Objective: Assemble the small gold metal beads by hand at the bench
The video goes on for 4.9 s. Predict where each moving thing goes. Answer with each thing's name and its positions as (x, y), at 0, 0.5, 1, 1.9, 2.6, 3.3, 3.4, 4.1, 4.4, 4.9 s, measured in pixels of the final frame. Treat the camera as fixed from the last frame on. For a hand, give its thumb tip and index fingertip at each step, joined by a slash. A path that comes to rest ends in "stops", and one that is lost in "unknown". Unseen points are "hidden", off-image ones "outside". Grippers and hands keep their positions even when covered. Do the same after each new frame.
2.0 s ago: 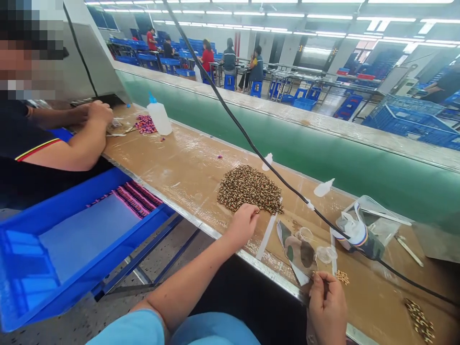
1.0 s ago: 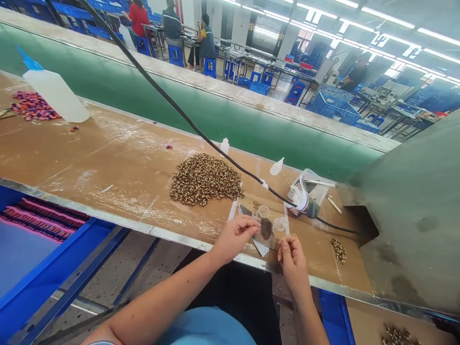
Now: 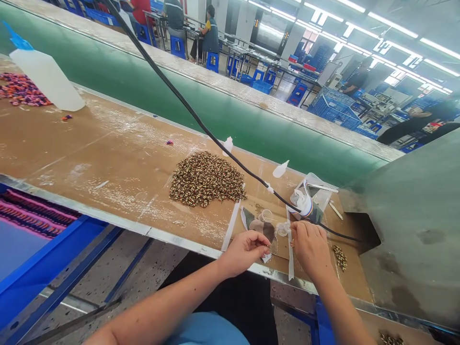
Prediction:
gold metal bead: (269, 246) (270, 247) (269, 247) (267, 242) (267, 243) (268, 243) (267, 242) (268, 247) (268, 248) (315, 250)
left hand: (273, 251)/(269, 247) (273, 251)/(269, 247) (272, 251)/(269, 247) (271, 244)/(266, 240) (271, 245)/(263, 240) (271, 244)/(261, 240) (271, 243)/(262, 240) (274, 246)/(265, 243) stops
right hand: (294, 228)/(292, 230) (295, 230)/(291, 231) (295, 231)/(291, 231) (280, 243)/(277, 245) (272, 244)/(270, 246) (273, 249)/(269, 242) (272, 253)/(269, 240) (271, 253)/(269, 248) (271, 254)/(270, 249) (314, 251)/(312, 256)

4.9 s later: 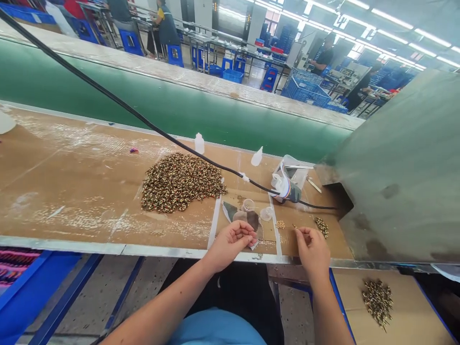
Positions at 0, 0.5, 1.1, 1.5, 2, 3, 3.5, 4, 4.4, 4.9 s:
tiny gold fitting: hidden hidden (283, 227) (272, 231) (253, 235) (254, 234) (254, 235) (254, 235) (255, 235) (256, 239)
left hand: (257, 237)/(251, 232) (258, 235)/(253, 234) (258, 236)/(253, 235) (258, 234)/(254, 235) (257, 235)/(255, 236) (256, 233)/(254, 239) (256, 234)/(254, 239) (253, 238)/(255, 244) (253, 239)/(256, 242) (253, 240)/(258, 245)
right hand: (296, 228)/(296, 232) (289, 230)/(288, 233) (285, 227)/(285, 231) (274, 232)/(273, 233) (257, 237)/(254, 234) (257, 239)/(254, 237) (257, 239)/(255, 238) (259, 240)/(254, 238) (257, 238)/(255, 240) (260, 242)/(256, 240)

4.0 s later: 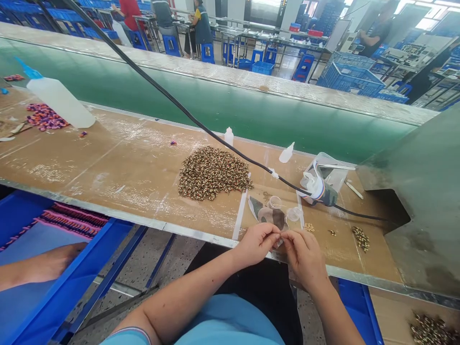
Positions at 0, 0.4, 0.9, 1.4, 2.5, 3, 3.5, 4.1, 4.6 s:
gold metal bead: hidden hidden hidden hidden hidden hidden (214, 198) (215, 191) (274, 228)
tiny gold fitting: (280, 234) (281, 233) (282, 238) (283, 239) (288, 236) (293, 234) (295, 233) (297, 231) (301, 224)
left hand: (279, 236)/(281, 243) (279, 237)/(282, 241) (278, 238)/(283, 245) (279, 241)/(285, 246) (260, 229)/(266, 230) (214, 201)/(215, 200) (212, 202)/(214, 201) (214, 193)/(218, 196) (279, 227)/(274, 228)
right hand: (285, 239)/(281, 237) (284, 237)/(281, 239) (287, 242)/(283, 239) (289, 244)/(284, 242) (290, 241)/(291, 238) (291, 239)/(293, 237) unknown

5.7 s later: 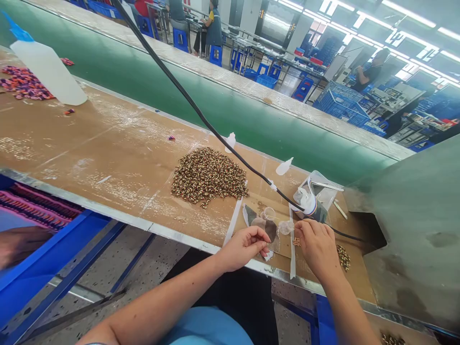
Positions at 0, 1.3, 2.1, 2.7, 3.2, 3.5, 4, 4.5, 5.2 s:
gold metal bead: (269, 242) (266, 240) (267, 243) (265, 245) (267, 240) (266, 240) (269, 246) (271, 250) (276, 252)
tiny gold fitting: (293, 225) (275, 242) (269, 243) hidden hidden hidden hidden hidden hidden
left hand: (273, 244)/(268, 243) (270, 241)/(263, 238) (271, 243)/(264, 239) (271, 243)/(263, 240) (271, 241)/(263, 237) (271, 241)/(262, 237) (274, 247)/(265, 244) (273, 252)/(266, 252) (276, 257)/(272, 248)
right hand: (298, 227)/(296, 229) (282, 242)/(279, 245) (272, 243)/(270, 247) (273, 245)/(267, 246) (274, 252)/(268, 240) (272, 255)/(265, 241) (272, 251)/(271, 249) (276, 256)/(274, 253) (284, 256)/(280, 256)

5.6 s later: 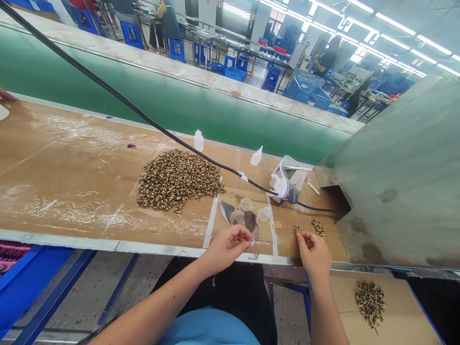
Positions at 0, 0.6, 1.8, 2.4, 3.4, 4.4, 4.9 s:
tiny gold fitting: hidden hidden (281, 229) (281, 229) (251, 237) stops
right hand: (299, 232)/(299, 236) (285, 230)/(282, 230) (284, 229)/(282, 233) (282, 228)/(282, 234) (255, 240)/(251, 239) stops

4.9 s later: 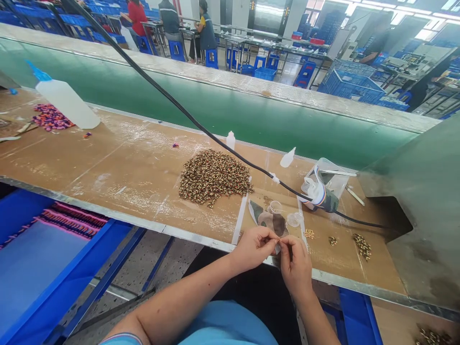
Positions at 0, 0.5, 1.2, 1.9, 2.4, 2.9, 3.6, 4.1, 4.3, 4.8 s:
gold metal bead: hidden hidden (210, 203) (224, 209) (254, 221) (267, 230) (271, 230) (271, 233) (273, 229) (268, 229)
tiny gold fitting: (279, 240) (281, 240) (284, 239) (284, 239) (284, 238) (284, 237) (287, 238) (288, 237) (290, 239) (306, 223)
left hand: (280, 243)/(279, 246) (280, 241)/(282, 241) (206, 207)/(210, 205) (224, 206)/(221, 208) (256, 222)/(252, 218) (272, 234)/(263, 226) (279, 236)/(267, 229) (278, 237)/(271, 232) (275, 231)/(272, 231) (272, 227)/(268, 229)
right hand: (283, 243)/(279, 243) (284, 242)/(281, 242) (284, 244)/(285, 241) (285, 243)/(285, 241) (287, 241)/(285, 241) (289, 240)/(283, 240) (290, 241)/(284, 240) (293, 240)/(287, 241) (296, 241)/(291, 243) (308, 223)/(307, 226)

